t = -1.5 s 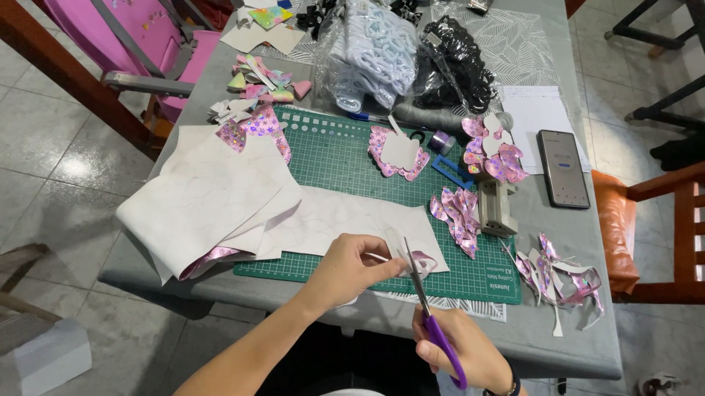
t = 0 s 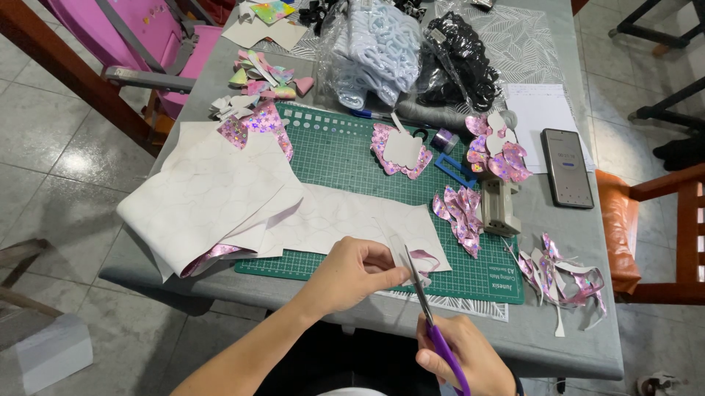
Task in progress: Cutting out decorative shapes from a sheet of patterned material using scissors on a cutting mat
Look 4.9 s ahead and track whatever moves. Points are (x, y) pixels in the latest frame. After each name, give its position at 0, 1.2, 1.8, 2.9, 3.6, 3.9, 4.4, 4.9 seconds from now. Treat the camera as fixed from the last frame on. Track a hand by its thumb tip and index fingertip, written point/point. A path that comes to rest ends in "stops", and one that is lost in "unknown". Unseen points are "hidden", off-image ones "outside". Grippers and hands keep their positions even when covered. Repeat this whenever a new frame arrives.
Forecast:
purple-handled scissors: (428, 319) (428, 318) (428, 317) (427, 315) (427, 313) (426, 309) (425, 306) (459, 258)
small white-backed strip of material: (401, 262) (403, 265) (406, 267) (407, 269) (408, 273) (412, 276) (411, 272) (418, 268)
left hand: (408, 274)/(405, 278) (409, 273)/(406, 279) (406, 259)/(397, 268) (410, 262)/(400, 272) (411, 265)/(403, 273) (414, 274)/(408, 280) (412, 268)/(406, 276) (418, 281)/(411, 285)
right hand: (416, 352)/(430, 357) (416, 352)/(428, 355) (417, 351)/(429, 356) (414, 351)/(425, 354) (409, 343)/(426, 352) (412, 342)/(425, 344) (407, 332)/(426, 339) (422, 272)/(426, 282)

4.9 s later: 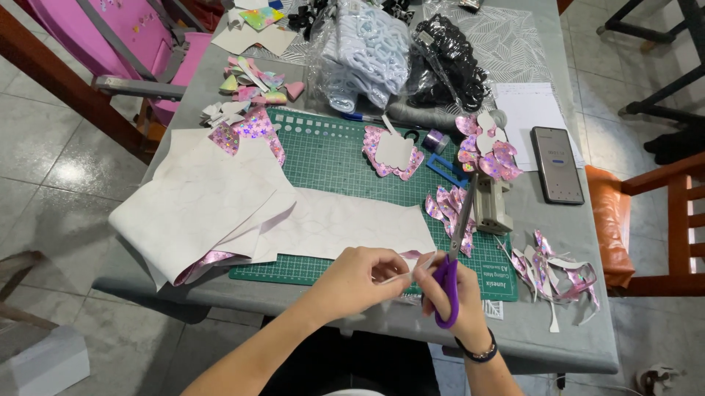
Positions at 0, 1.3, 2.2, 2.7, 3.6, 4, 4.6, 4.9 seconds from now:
purple-handled scissors: (453, 256) (415, 317) (439, 286) (447, 280) (413, 324) stops
small white-backed strip of material: (412, 267) (405, 279) (390, 291) (405, 269) (405, 264) (407, 264) (403, 268) (405, 270)
left hand: (412, 281)/(406, 285) (407, 278)/(406, 283) (402, 301)/(400, 292) (406, 285)/(402, 286) (408, 283)/(403, 285) (408, 283)/(404, 287) (403, 271)/(399, 276) (407, 277)/(403, 282)
right hand: (417, 272)/(421, 281) (401, 345)/(407, 346) (408, 299)/(409, 304) (411, 292)/(417, 295) (398, 353)/(403, 351) (397, 349)/(405, 354) stops

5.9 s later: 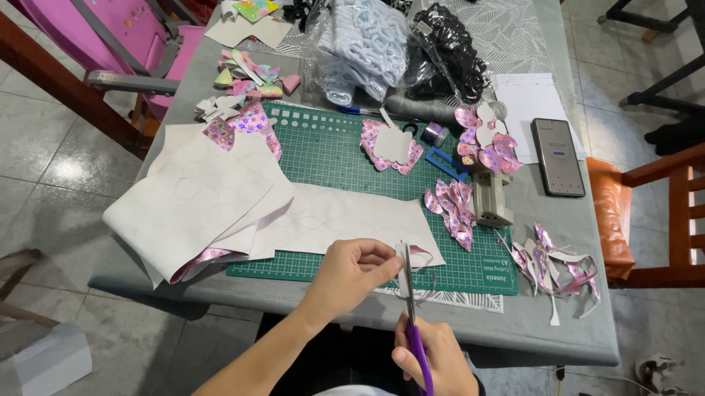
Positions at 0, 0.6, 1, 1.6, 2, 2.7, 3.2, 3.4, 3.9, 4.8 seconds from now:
purple-handled scissors: (412, 319) (416, 319) (414, 318) (416, 315) (412, 311) (495, 325) (515, 285) (538, 285) stops
small white-backed strip of material: (402, 268) (408, 277) (405, 275) (408, 282) (406, 284) (411, 207) (454, 181) hidden hidden hidden
thin curly white and pink trimmings: hidden hidden hidden hidden (415, 264) (415, 264) (415, 264) (415, 264) (379, 282) (574, 241)
left hand: (403, 262)/(400, 267) (407, 271)/(404, 274) (404, 264)/(402, 266) (406, 273)/(403, 277) (405, 277)/(403, 282) (409, 213)/(408, 212) (435, 187)/(449, 185) (395, 204)/(402, 190) (317, 282)/(321, 261) (383, 277)/(381, 273)
right hand: (393, 347)/(405, 355) (394, 344)/(409, 352) (395, 347)/(407, 353) (395, 342)/(408, 350) (394, 335)/(405, 341) (474, 357)/(496, 326) (515, 299)/(523, 281) (412, 320)/(441, 247) (395, 286)/(391, 279) (556, 255)/(574, 235)

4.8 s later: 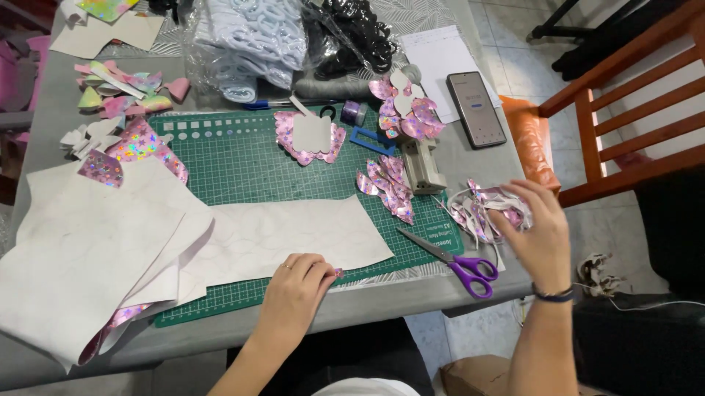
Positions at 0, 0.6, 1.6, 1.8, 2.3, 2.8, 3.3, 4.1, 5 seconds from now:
bunch of shiny pink cut-out shapes: (388, 186) (388, 186) (396, 199) (393, 200) (389, 197) (381, 184) (376, 187) (367, 188) (366, 190)
narrow pink and white strip: (335, 272) (353, 269) (404, 191) hidden hidden hidden hidden hidden hidden
left hand: (334, 276)/(331, 273) (350, 274)/(337, 257) (381, 197)/(396, 189) (379, 205)/(391, 188) (384, 205)/(377, 199) (374, 195)/(362, 192) (364, 195)/(354, 188) (363, 201)/(373, 163) (365, 204)/(370, 159)
right hand: (490, 212)/(503, 189) (366, 271)/(366, 264) (411, 201)/(418, 201) (410, 203)/(416, 202) (408, 205)/(414, 206) (381, 198)/(395, 170) (365, 206)/(380, 184) (367, 201)/(380, 190) (368, 205)/(381, 196)

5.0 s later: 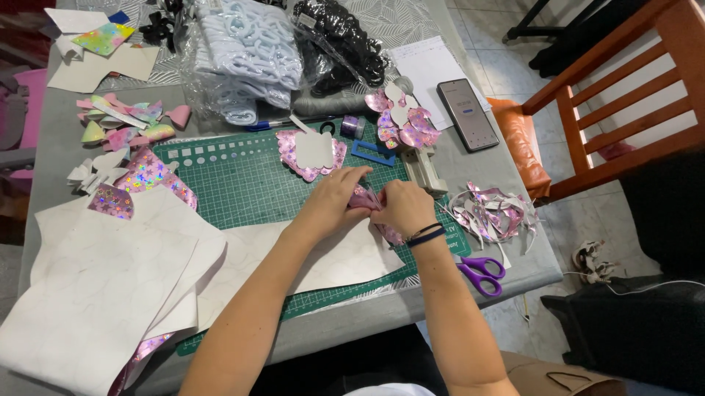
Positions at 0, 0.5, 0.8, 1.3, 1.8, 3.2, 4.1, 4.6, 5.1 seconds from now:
purple-handled scissors: (474, 273) (474, 273) (474, 273) (474, 273) (474, 273) (474, 273) (457, 274) (474, 280) hidden
bunch of shiny pink cut-out shapes: (369, 202) (370, 202) (369, 201) (472, 137) (501, 144) (472, 171) stops
large white-backed sheet with a narrow tail: (99, 293) (99, 293) (99, 293) (99, 293) (99, 293) (99, 293) (99, 293) (122, 262) (103, 270)
pile of pink and white scraps: (491, 213) (491, 213) (491, 213) (491, 213) (491, 213) (496, 215) (509, 252) stops
left hand: (369, 215)/(370, 172) (369, 218)/(369, 188) (370, 216)/(371, 185) (370, 184)/(364, 169) (366, 189)/(365, 179) (366, 190)/(367, 180) (286, 371)/(285, 367) (172, 274)/(101, 243) (114, 288)/(111, 280)
right hand: (371, 216)/(382, 206) (373, 219)/(387, 205) (375, 218)/(386, 210) (460, 152)/(477, 155) (500, 153)/(507, 153) (468, 229)/(468, 200) (496, 288)/(481, 264) (500, 299)/(492, 266) unknown

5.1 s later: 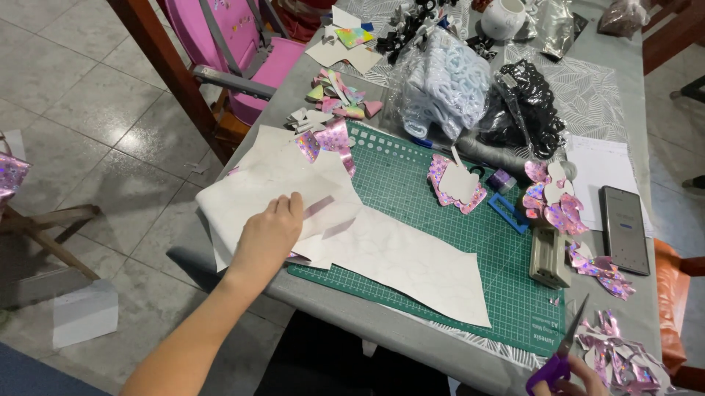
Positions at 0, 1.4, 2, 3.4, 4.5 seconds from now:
purple-handled scissors: hidden (523, 344) (533, 343) (467, 375) (484, 360)
large white-backed sheet with a narrow tail: (275, 198) (406, 300) (400, 297) (382, 275) (382, 281)
left hand: (283, 212)/(287, 206) outside (432, 371)/(424, 334) (392, 320)/(417, 308) (390, 323)/(424, 320)

